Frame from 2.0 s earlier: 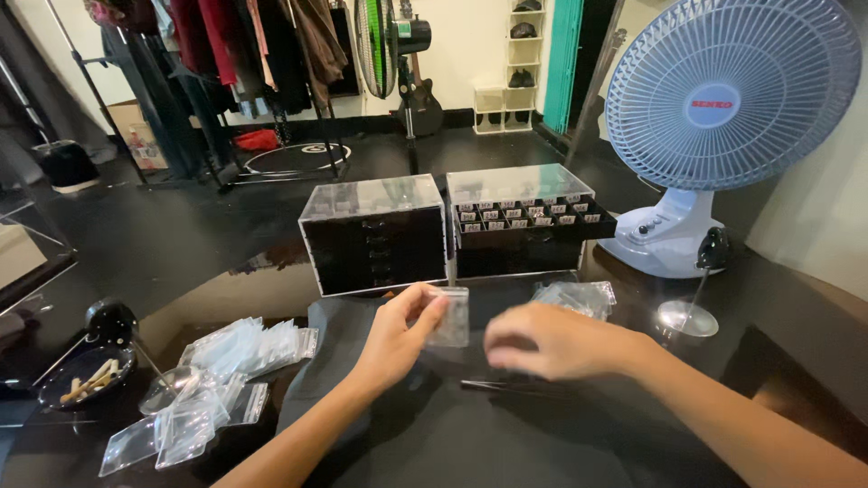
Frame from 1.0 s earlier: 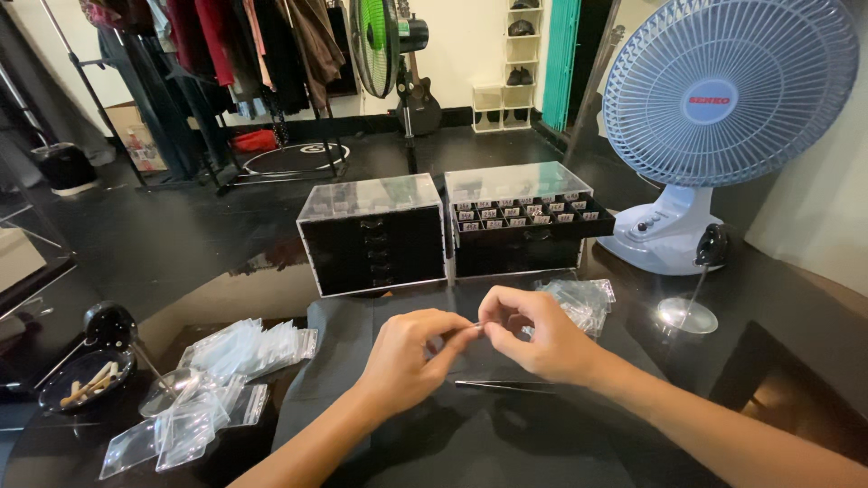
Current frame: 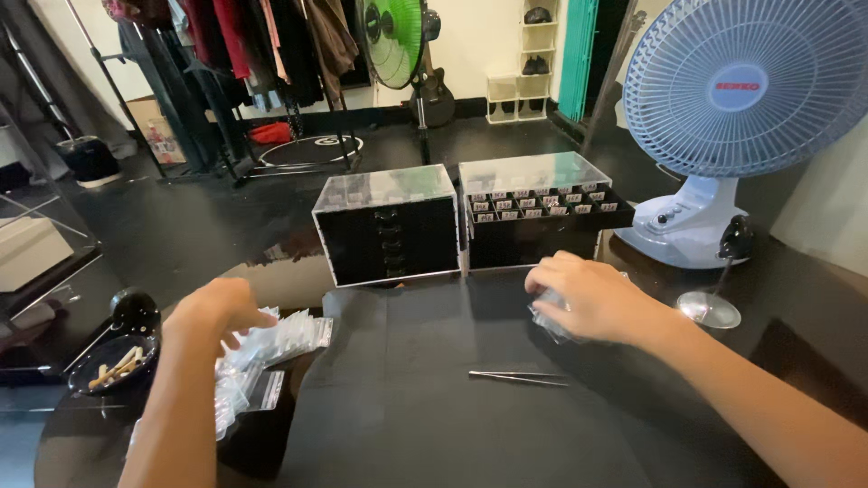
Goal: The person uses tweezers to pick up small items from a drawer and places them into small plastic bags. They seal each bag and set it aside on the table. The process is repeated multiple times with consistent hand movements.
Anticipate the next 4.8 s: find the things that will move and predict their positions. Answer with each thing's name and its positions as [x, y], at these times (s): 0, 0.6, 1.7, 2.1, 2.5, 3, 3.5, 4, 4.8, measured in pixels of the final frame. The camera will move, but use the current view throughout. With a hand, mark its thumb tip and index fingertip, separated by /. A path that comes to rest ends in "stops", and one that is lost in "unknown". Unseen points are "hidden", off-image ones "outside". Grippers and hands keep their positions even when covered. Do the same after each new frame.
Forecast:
small clear zip bag: hidden hidden [272, 314] [271, 237] [479, 320] [483, 334] [482, 336] [480, 341] [490, 337]
left hand: [271, 326]/[250, 331] [258, 338]/[257, 319] [246, 319]/[263, 320] [270, 225]/[273, 216] [472, 303]/[478, 298] [494, 359]/[495, 306] [482, 322]/[474, 316] [483, 325]/[483, 325] [482, 335]/[477, 338]
right hand: [538, 307]/[542, 299] [536, 310]/[539, 312] [530, 318]/[534, 324] [520, 316]/[517, 316] [488, 321]/[474, 315] [488, 317]/[489, 320] [486, 323]/[483, 329] [487, 330]/[485, 335] [486, 349]/[484, 341]

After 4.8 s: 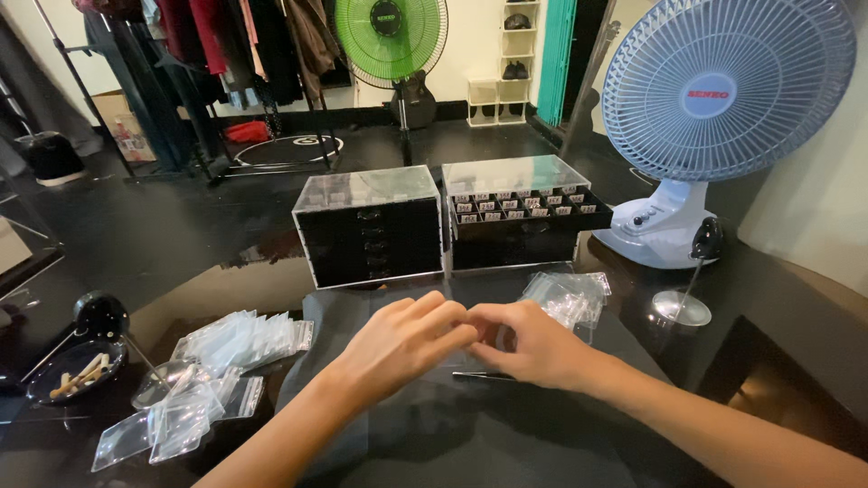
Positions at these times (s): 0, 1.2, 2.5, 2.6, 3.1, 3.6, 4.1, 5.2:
metal tweezers: [494, 377] [494, 377] [585, 172] [580, 187] [578, 194] [578, 194] [585, 188] [503, 284]
small clear zip bag: [471, 339] [458, 327] [416, 305] [417, 307] [428, 312] [429, 319] [431, 320] [426, 306]
left hand: [463, 337]/[458, 340] [463, 332]/[466, 309] [433, 313]/[429, 288] [434, 314]/[430, 288] [441, 323]/[437, 297] [446, 329]/[441, 304] [448, 330]/[442, 305] [449, 306]/[422, 303]
right hand: [467, 351]/[465, 343] [477, 322]/[479, 334] [593, 171]/[600, 172] [587, 184]/[596, 181] [579, 193]/[583, 196] [577, 193]/[583, 193] [592, 183]/[602, 186] [499, 271]/[500, 266]

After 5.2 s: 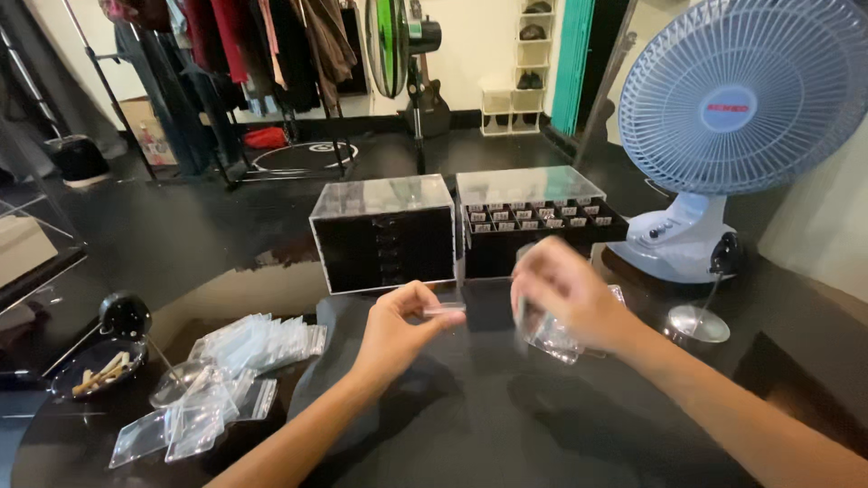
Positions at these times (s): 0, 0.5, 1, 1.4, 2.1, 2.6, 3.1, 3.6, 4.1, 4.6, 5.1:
metal tweezers: [521, 301] [510, 406] stops
small clear zip bag: [442, 320] [466, 353] [482, 338] [486, 342] [481, 349] [529, 340] hidden hidden hidden hidden hidden
small clear zip bag: hidden hidden hidden hidden hidden hidden hidden [268, 297] [289, 308] [479, 354] [473, 344]
left hand: [465, 321]/[438, 317] [486, 346]/[462, 339] [482, 338]/[477, 346] [490, 341]/[481, 354] [480, 343]/[489, 351] [399, 295]/[394, 292] [259, 344]/[247, 341] [248, 282]/[254, 289] [278, 305]/[283, 304] [484, 342]/[476, 325] [484, 352]/[482, 327]
right hand: [516, 287]/[518, 282] [485, 336]/[480, 337] [492, 337]/[490, 347] [492, 340]/[494, 350] [495, 337]/[501, 344] [519, 322]/[516, 319] [512, 340]/[515, 333] [510, 334]/[517, 337] [511, 334]/[516, 338] [491, 343]/[482, 342] [489, 341]/[489, 343]

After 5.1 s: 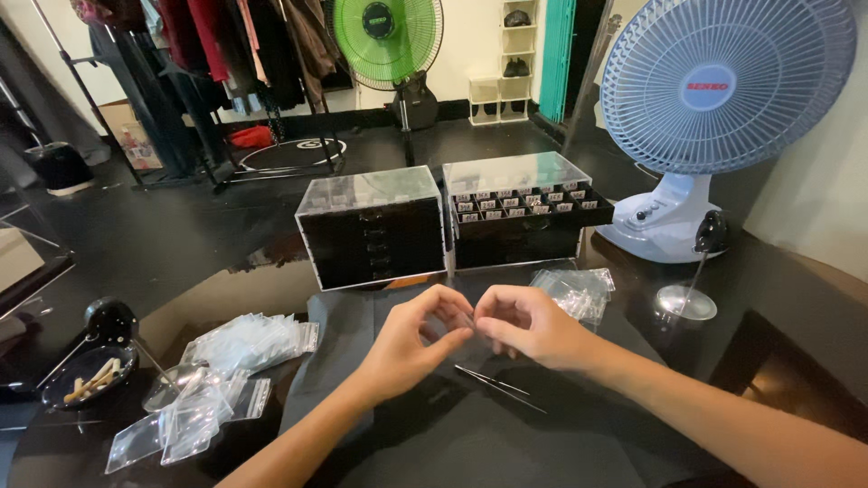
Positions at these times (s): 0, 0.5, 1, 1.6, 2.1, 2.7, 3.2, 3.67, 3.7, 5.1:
metal tweezers: [498, 386] [498, 386] [498, 386] [498, 386] [492, 383] [574, 187] [573, 195] [575, 190] [574, 190] [501, 378]
small clear zip bag: [461, 329] [465, 342] [471, 334] [466, 328] [432, 308] [428, 310] [433, 312] [435, 315] [435, 315] [469, 311]
left hand: [472, 337]/[470, 312] [467, 328]/[467, 335] [468, 328]/[463, 329] [472, 341]/[476, 304] [444, 320]/[443, 287] [441, 322]/[439, 288] [448, 326]/[445, 288] [449, 329]/[446, 289] [449, 329]/[446, 290] [462, 316]/[459, 309]
right hand: [477, 326]/[477, 328] [472, 334]/[472, 337] [473, 324]/[473, 320] [475, 323]/[479, 316] [484, 382]/[486, 380] [579, 179]/[585, 169] [569, 185]/[586, 185] [579, 178]/[597, 180] [580, 178]/[598, 180] [471, 327]/[470, 300]

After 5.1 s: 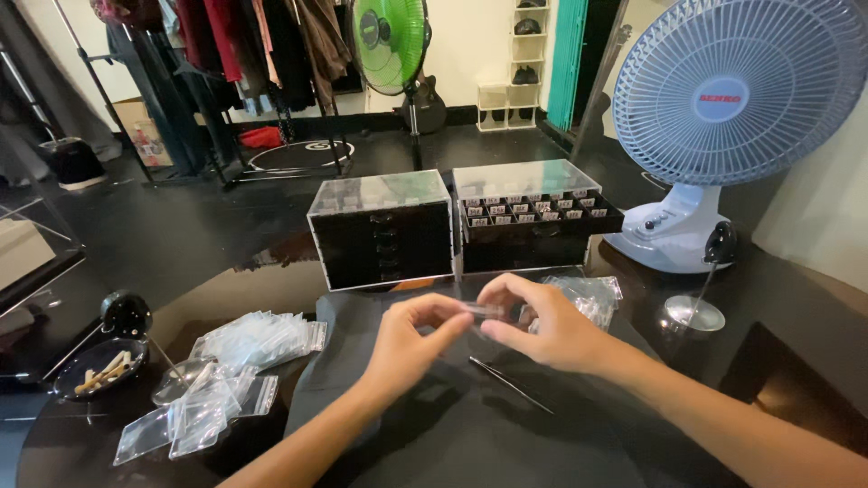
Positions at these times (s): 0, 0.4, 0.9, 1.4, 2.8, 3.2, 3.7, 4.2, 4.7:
small clear zip bag: hidden hidden hidden hidden hidden [277, 311] [387, 294] [487, 323] [488, 326]
left hand: [472, 320]/[469, 312] [477, 328]/[472, 341] [475, 328]/[475, 328] [478, 328]/[476, 330] [267, 352]/[252, 322] [286, 331]/[275, 310] [398, 291]/[390, 294] [481, 316]/[476, 299] [478, 312]/[485, 324]
right hand: [482, 330]/[481, 304] [486, 327]/[487, 333] [490, 318]/[490, 326] [489, 314]/[490, 315] [511, 328]/[506, 316] [509, 327]/[505, 317] [487, 320]/[478, 312] [502, 301]/[498, 307] [490, 324]/[489, 323]

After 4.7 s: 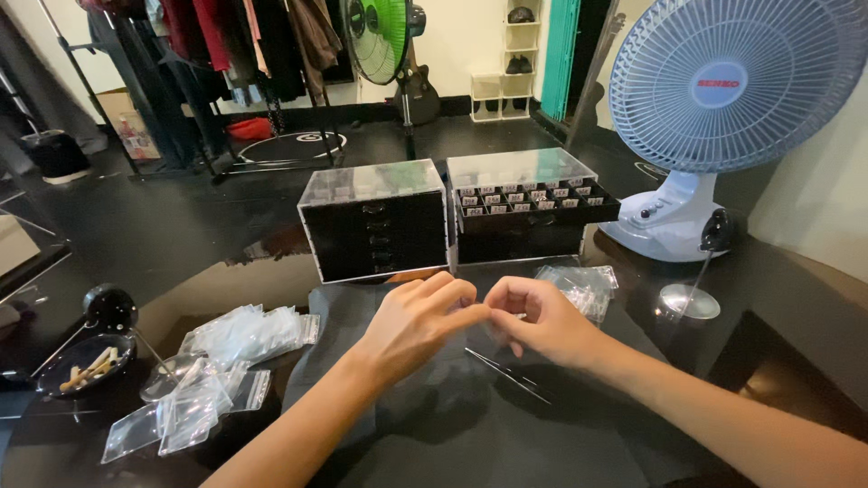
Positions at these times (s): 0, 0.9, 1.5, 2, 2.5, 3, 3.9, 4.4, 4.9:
metal tweezers: [506, 374] [506, 374] [513, 277] [589, 161] [582, 178] [566, 185] [519, 375] stops
small clear zip bag: [481, 319] [466, 306] [426, 283] [447, 306] [452, 310] [452, 302] [452, 298] [471, 305] [481, 307]
left hand: [471, 304]/[478, 316] [470, 323]/[472, 285] [443, 292]/[433, 268] [464, 317]/[456, 295] [467, 324]/[459, 299] [470, 317]/[462, 291] [463, 290]/[446, 284] [483, 309]/[472, 314] [478, 311]/[477, 323]
right hand: [483, 316]/[482, 315] [494, 307]/[487, 299] [522, 290]/[525, 303] [580, 170]/[584, 167] [579, 175]/[586, 175] [571, 177]/[577, 180] [496, 357]/[484, 344] [483, 305]/[483, 305] [485, 309]/[489, 309]

